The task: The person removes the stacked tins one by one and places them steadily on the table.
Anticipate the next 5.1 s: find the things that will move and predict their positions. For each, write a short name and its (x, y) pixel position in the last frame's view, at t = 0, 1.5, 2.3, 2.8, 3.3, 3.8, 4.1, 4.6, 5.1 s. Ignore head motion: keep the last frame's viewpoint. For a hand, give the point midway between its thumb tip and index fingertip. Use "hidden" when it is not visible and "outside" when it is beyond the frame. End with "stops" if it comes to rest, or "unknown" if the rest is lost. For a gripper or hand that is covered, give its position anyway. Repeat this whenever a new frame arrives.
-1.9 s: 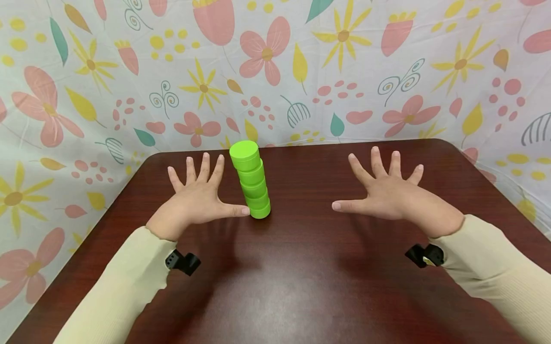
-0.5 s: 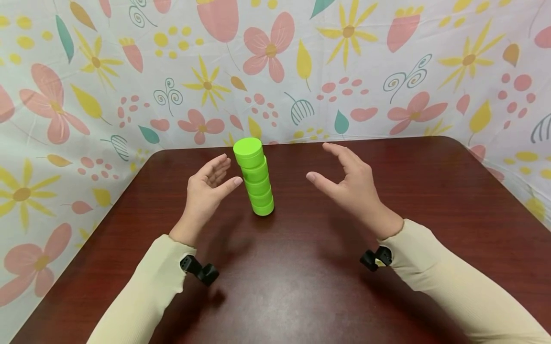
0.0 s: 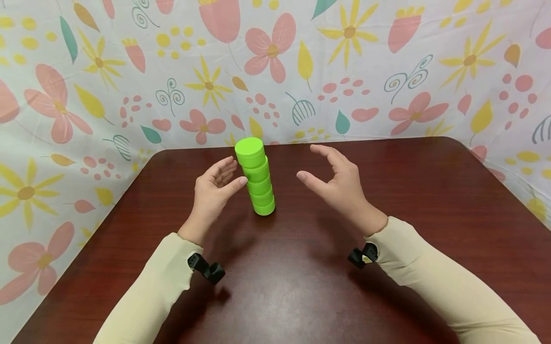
round lime green tin: (251, 152) (251, 152) (250, 151) (251, 151) (251, 151) (251, 152) (253, 146) (272, 141) (283, 154)
left hand: (249, 168) (258, 167) (262, 167) stops
right hand: (314, 161) (280, 157) (266, 150) (263, 147) (261, 148) (262, 149) (264, 144) (282, 139) (294, 151)

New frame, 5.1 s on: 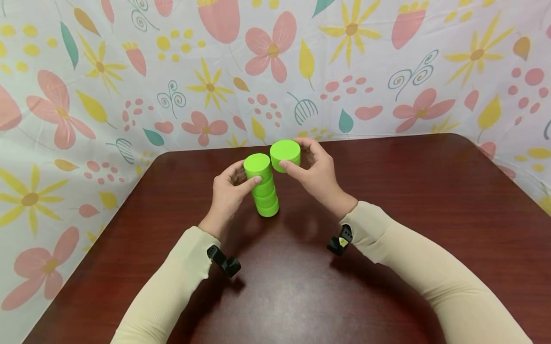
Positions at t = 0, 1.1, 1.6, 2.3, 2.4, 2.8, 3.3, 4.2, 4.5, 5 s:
round lime green tin: (285, 156) (295, 184) (296, 189) (296, 199) (296, 200) (296, 202) stops
right hand: (296, 152) (305, 181) (306, 187) (306, 196) (306, 197) (306, 199) (307, 203) (304, 189) (290, 168) (270, 160)

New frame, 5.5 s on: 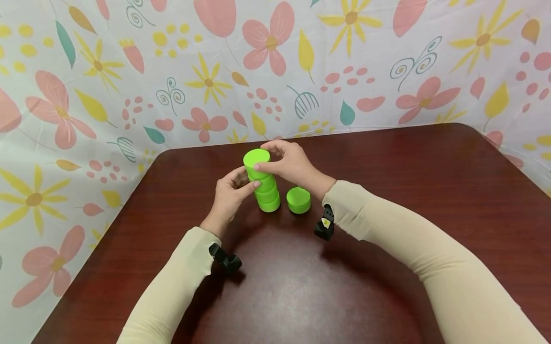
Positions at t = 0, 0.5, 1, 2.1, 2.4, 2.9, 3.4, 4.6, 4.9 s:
round lime green tin: (257, 163) (266, 156) (293, 157) (325, 185) (324, 189) (324, 196) (325, 199) stops
left hand: (266, 174) (267, 174) (267, 175) (268, 175) (267, 175) (267, 174) (267, 174) (268, 184) (271, 185)
right hand: (267, 157) (275, 150) (302, 150) (334, 181) (333, 185) (334, 192) (335, 195) (291, 160) (274, 168)

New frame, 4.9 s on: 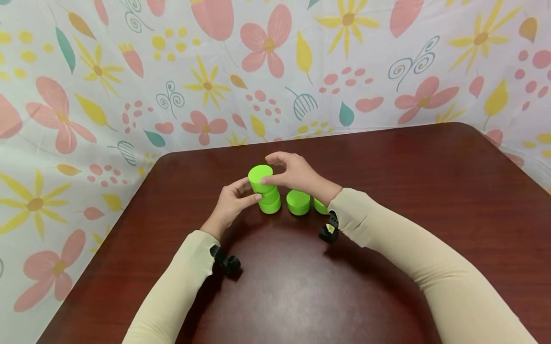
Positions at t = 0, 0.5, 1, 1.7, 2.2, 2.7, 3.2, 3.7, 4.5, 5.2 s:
round lime green tin: (261, 179) (261, 178) (261, 178) (277, 172) (293, 172) (317, 174) (335, 181) (348, 186) (349, 197) (348, 197)
right hand: (273, 170) (269, 173) (268, 173) (285, 166) (303, 166) (327, 168) (346, 174) (358, 179) (360, 192) (360, 191)

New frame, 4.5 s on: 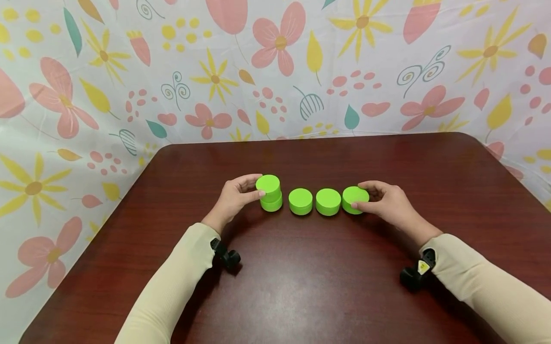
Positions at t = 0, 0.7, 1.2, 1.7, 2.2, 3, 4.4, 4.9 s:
round lime green tin: (269, 187) (269, 187) (269, 187) (269, 187) (269, 185) (270, 184) (305, 178) (322, 177)
left hand: (273, 185) (273, 184) (272, 186) (273, 193) stops
right hand: (364, 195) (364, 194) (346, 171) (289, 175) (274, 181) (276, 182) (312, 175) (329, 174)

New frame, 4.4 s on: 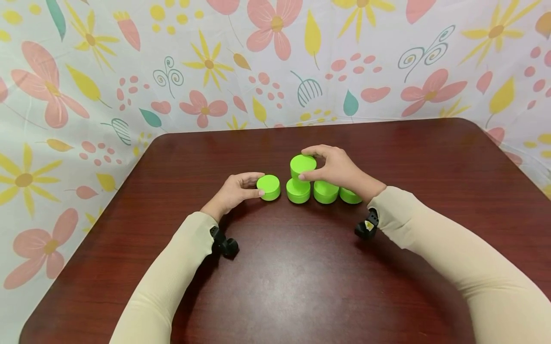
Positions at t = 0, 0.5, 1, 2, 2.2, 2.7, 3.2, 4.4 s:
round lime green tin: (303, 168) (321, 167) (337, 168) (367, 172) (375, 173) (383, 179) (384, 187) (382, 189)
right hand: (310, 165) (328, 164) (345, 164) (375, 167) (382, 169) (391, 175) (390, 183) (388, 186)

